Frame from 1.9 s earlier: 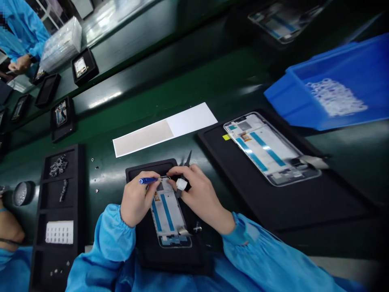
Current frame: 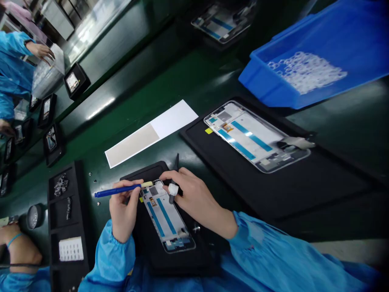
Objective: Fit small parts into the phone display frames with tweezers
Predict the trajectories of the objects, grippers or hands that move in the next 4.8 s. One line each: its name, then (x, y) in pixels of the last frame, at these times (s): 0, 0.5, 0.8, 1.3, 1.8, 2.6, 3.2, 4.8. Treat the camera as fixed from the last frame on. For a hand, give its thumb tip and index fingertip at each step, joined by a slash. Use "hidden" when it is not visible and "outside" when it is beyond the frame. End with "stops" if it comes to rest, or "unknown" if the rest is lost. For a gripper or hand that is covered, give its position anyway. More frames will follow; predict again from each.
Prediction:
blue pen tool with cream tip: (123, 190) (129, 198) (130, 198) (130, 198) (135, 202) (133, 187) (159, 199) (109, 182)
black tweezers with white wrap: (174, 184) (173, 186) (174, 187) (174, 187) (174, 186) (174, 189) (192, 182) hidden
left hand: (137, 186)/(130, 185) (144, 191)/(141, 189) (144, 191)/(142, 189) (144, 191)/(142, 190) (148, 192)/(148, 190) (143, 185)/(141, 183) (146, 197)/(152, 184) (105, 190)/(95, 179)
right hand: (170, 183)/(161, 181) (172, 185)/(161, 181) (172, 185)/(162, 181) (173, 185)/(162, 181) (170, 184)/(162, 181) (171, 184)/(160, 182) (176, 176)/(164, 169) unknown

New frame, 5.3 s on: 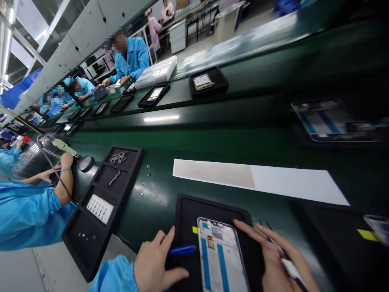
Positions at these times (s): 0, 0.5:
blue pen tool with cream tip: (179, 251) (163, 149)
black tweezers with white wrap: (287, 263) outside
black tray with phone display frame: (218, 255) (198, 160)
left hand: (185, 276)/(174, 227) (176, 158)/(170, 149)
right hand: (262, 242)/(245, 229) (347, 272)/(313, 243)

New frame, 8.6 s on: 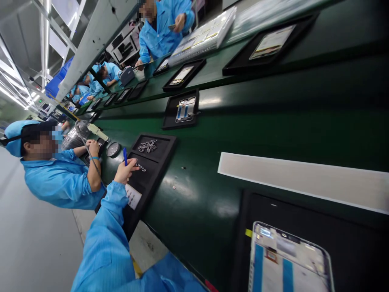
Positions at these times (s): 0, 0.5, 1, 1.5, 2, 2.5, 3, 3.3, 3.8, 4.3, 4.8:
blue pen tool with cream tip: (125, 157) (128, 159) (197, 197) (228, 230) (198, 193) (222, 233) (228, 211) (231, 228) (247, 214) (243, 206) (239, 207)
black tweezers with white wrap: hidden hidden outside (268, 234) (380, 272) outside outside outside outside hidden hidden
tiny black component: hidden hidden hidden hidden hidden (293, 265) (317, 245) (327, 249) (339, 262) (304, 249) (308, 233)
left hand: (138, 158)/(136, 161) (144, 162)/(143, 163) (206, 198)/(207, 195) (216, 206)/(227, 207) (207, 192)/(207, 189) (243, 240)/(258, 259) (252, 214)/(248, 213) (261, 230)/(263, 233) (274, 221)/(258, 215) (263, 212)/(242, 200) (270, 218)/(256, 208)

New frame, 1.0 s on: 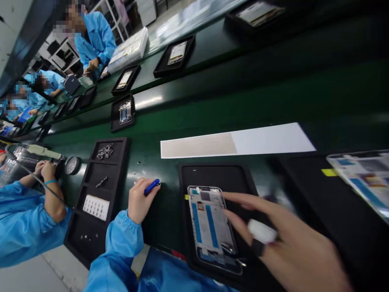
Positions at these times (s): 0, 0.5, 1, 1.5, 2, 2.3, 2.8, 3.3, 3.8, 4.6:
blue pen tool with cream tip: (151, 187) (173, 205) (149, 184) (160, 211) (164, 191) (166, 204) (176, 187) (173, 183) (172, 184) (197, 185)
black tweezers with white wrap: (261, 233) (190, 196) (230, 194) (233, 214) (253, 212) (251, 213) (256, 209) hidden outside (242, 204)
tiny black component: hidden hidden hidden (201, 211) (206, 192) (210, 192) (217, 197) (207, 196) (208, 185) (223, 185)
left hand: (157, 185)/(158, 182) (162, 189)/(169, 186) (153, 181)/(154, 178) (167, 211)/(186, 218) (175, 187)/(176, 187) (181, 196)/(184, 198) (187, 186)/(183, 185) (182, 182)/(174, 178) (189, 184)/(182, 180) (212, 186)/(212, 182)
right hand: (226, 210)/(221, 195) (173, 189)/(172, 182) (204, 192)/(206, 182) (202, 209)/(200, 196) (216, 196)/(221, 188) (216, 194)/(222, 186) (228, 197)/(231, 185) unknown

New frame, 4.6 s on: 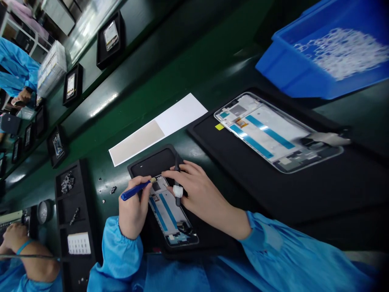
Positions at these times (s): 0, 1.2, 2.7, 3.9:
blue pen tool with cream tip: (137, 189) (143, 192) (147, 183) (162, 210)
black tweezers with white wrap: (177, 185) (178, 185) (178, 185) (181, 174)
left hand: (149, 184)/(148, 179) (153, 185)/(153, 182) (154, 181)/(154, 180) (146, 198)/(155, 190)
right hand: (175, 182)/(160, 174) (174, 182)/(162, 175) (177, 182)/(161, 175) (160, 177)/(168, 178)

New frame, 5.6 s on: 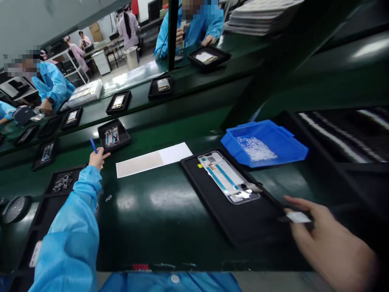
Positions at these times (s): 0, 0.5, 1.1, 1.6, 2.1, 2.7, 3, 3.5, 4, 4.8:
blue pen tool with cream tip: (94, 147) (99, 191) (110, 204) (126, 217) (98, 195) (99, 190) (120, 200) (127, 203) (135, 210) (137, 211)
black tweezers with white wrap: (295, 216) (242, 214) (177, 212) (135, 197) (151, 198) (161, 202) (160, 206) (163, 209) (172, 208) (173, 210)
black tray with phone display frame: (113, 135) (99, 141) stops
black tray with phone display frame: (230, 185) (204, 200) (168, 221) stops
tiny black component: hidden hidden hidden hidden hidden (110, 201) (141, 206) (147, 212) (153, 209) (153, 207)
left hand: (104, 148)/(103, 146) (105, 190)/(106, 187) (114, 201)/(113, 199) (120, 204)/(124, 203) (102, 197)/(103, 194) (110, 192)/(109, 191) (142, 206)/(137, 204) (147, 208)/(143, 204) (152, 211)/(152, 214) (158, 209)/(154, 212)

